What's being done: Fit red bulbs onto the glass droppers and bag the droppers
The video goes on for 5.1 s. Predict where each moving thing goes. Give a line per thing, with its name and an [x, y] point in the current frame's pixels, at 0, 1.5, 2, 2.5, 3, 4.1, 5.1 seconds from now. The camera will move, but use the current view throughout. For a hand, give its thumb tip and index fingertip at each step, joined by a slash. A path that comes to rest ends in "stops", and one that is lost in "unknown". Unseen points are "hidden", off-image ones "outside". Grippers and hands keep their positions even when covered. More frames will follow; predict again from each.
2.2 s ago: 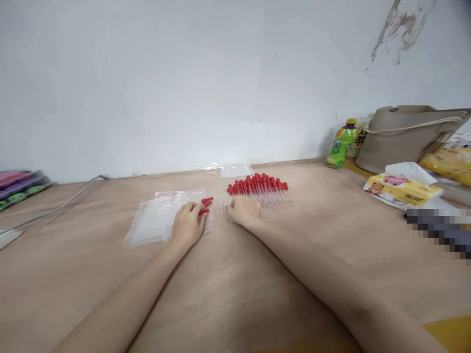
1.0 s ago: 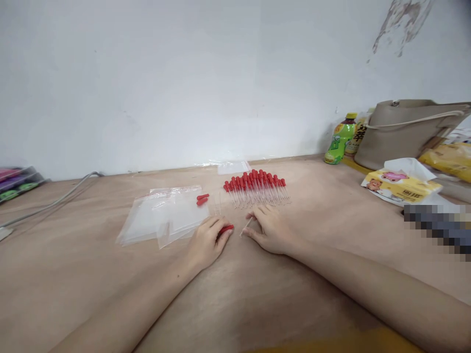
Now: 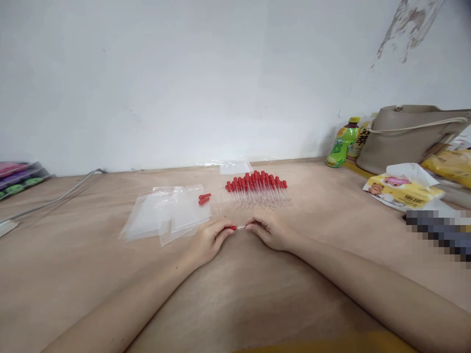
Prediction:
red rubber bulb: [231, 227] [228, 225] [230, 229] [230, 226] [260, 190] hidden hidden
red rubber bulb: [204, 201] [204, 201] [204, 201] [204, 201] [204, 201] [201, 203] [224, 223]
clear glass dropper tube: hidden hidden hidden hidden hidden [223, 209] [244, 224]
left hand: [231, 230]/[237, 229] [233, 229]/[236, 224] [234, 234]/[237, 229] [232, 228]/[236, 222] [232, 231]/[238, 228] [208, 210]/[209, 207] [227, 224]/[228, 219]
right hand: [249, 226]/[248, 229] [252, 224]/[247, 224] [248, 227]/[249, 233] [246, 228]/[250, 230] [252, 189]/[255, 197] [224, 207]/[230, 209] [254, 224]/[253, 227]

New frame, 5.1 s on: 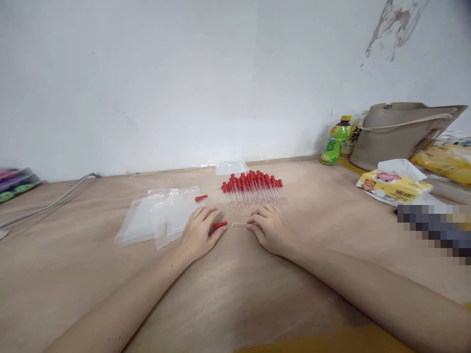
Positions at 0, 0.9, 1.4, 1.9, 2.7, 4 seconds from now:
red rubber bulb: [220, 225] [223, 224] [226, 228] [228, 229] [228, 231] hidden
left hand: [224, 226]/[224, 220] [225, 227]/[228, 225] [227, 231]/[232, 231] [229, 233]/[234, 233] [230, 235]/[235, 233] [213, 217]/[215, 210]
right hand: [250, 225]/[249, 228] [249, 226]/[248, 229] [249, 227]/[246, 230] [248, 227]/[247, 232] [239, 227]/[241, 239] [232, 194]/[238, 199]

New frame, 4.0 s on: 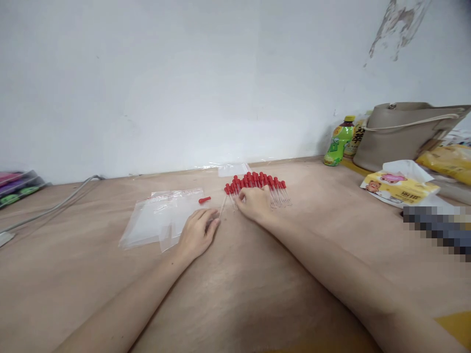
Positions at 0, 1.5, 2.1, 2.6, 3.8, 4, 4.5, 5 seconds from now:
red rubber bulb: [205, 200] [227, 226] [229, 229] [233, 235] [229, 233] [229, 234] [272, 197] hidden
clear glass dropper tube: [223, 206] [244, 223] [242, 227] [243, 232] [242, 231] [241, 232] [261, 198] hidden
left hand: [217, 220]/[219, 212] [229, 229]/[235, 224] [231, 232]/[235, 230] [234, 238]/[238, 238] [233, 237]/[236, 233] [233, 236]/[237, 234] [230, 229]/[233, 220] [231, 231]/[235, 223]
right hand: [236, 196]/[242, 201] [254, 224]/[248, 224] [250, 228]/[243, 228] [252, 228]/[244, 230] [248, 229]/[253, 238] [247, 229]/[253, 239] [261, 200]/[261, 207] [243, 187]/[247, 193]

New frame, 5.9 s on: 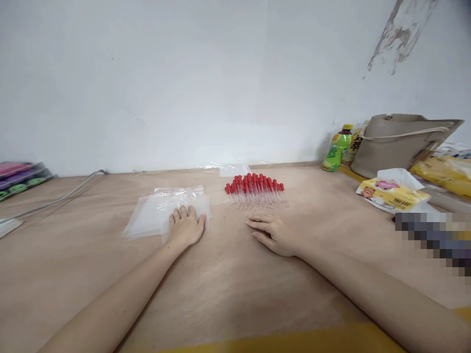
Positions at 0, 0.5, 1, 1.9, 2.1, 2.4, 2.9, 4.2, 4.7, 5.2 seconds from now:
clear plastic zip bag: [187, 210] [199, 204] [239, 232] [240, 241] [242, 242] [243, 242] [243, 241] [245, 237] stops
glass dropper with red bulb: hidden hidden hidden hidden hidden [262, 186] [254, 176] [247, 240] stops
left hand: [203, 214]/[190, 207] [202, 211]/[204, 204] [234, 250]/[238, 225] [228, 257]/[240, 233] [229, 260]/[238, 230] [229, 261]/[240, 232] [227, 255]/[234, 227] [231, 256]/[236, 226] [228, 251]/[238, 239] [228, 252]/[238, 243]
right hand: [256, 235]/[245, 223] [256, 231]/[248, 221] [263, 226]/[252, 227] [273, 266]/[258, 254] [270, 240]/[263, 240] [256, 184]/[256, 185] [255, 165]/[254, 166] [262, 240]/[261, 241] [270, 194]/[270, 194] [259, 177]/[259, 176]

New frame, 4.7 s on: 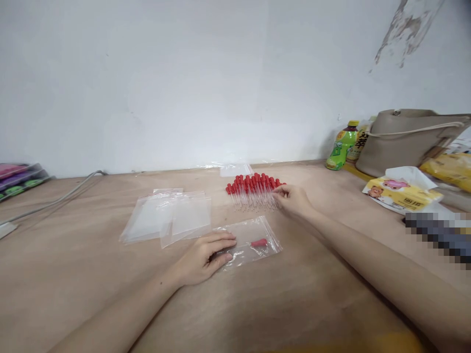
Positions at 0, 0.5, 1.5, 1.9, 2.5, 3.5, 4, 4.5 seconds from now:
glass dropper with red bulb: hidden [266, 178] [271, 232] [253, 246] stops
glass dropper with red bulb: hidden hidden hidden hidden [265, 182] [285, 215] [262, 238] [252, 241]
left hand: [231, 255]/[241, 242] [231, 256]/[241, 247] [232, 258]/[238, 235] [232, 258]/[240, 239] [232, 257]/[241, 245] [232, 258]/[241, 241] [232, 257]/[239, 232] [232, 257]/[240, 239]
right hand: [274, 194]/[273, 194] [261, 176]/[261, 176] [277, 233]/[279, 228] [268, 240]/[262, 240] [260, 179]/[261, 175] [293, 200]/[299, 201] [273, 234]/[275, 231] [272, 227]/[271, 229]

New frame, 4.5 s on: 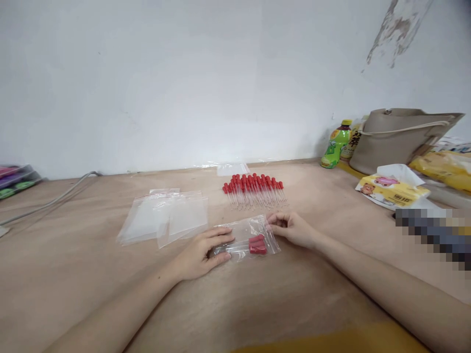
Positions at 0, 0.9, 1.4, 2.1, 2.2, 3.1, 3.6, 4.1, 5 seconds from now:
glass dropper with red bulb: hidden [259, 178] [285, 208] [247, 232] stops
glass dropper with red bulb: hidden hidden hidden hidden hidden hidden [268, 179] [288, 195] [257, 226]
right hand: [268, 226]/[267, 228] [254, 171]/[256, 173] [294, 193]/[297, 198] [260, 228]/[255, 231] [261, 228]/[254, 232] [271, 204]/[270, 200] [261, 176]/[261, 178] [292, 175]/[292, 181] [264, 224]/[265, 221]

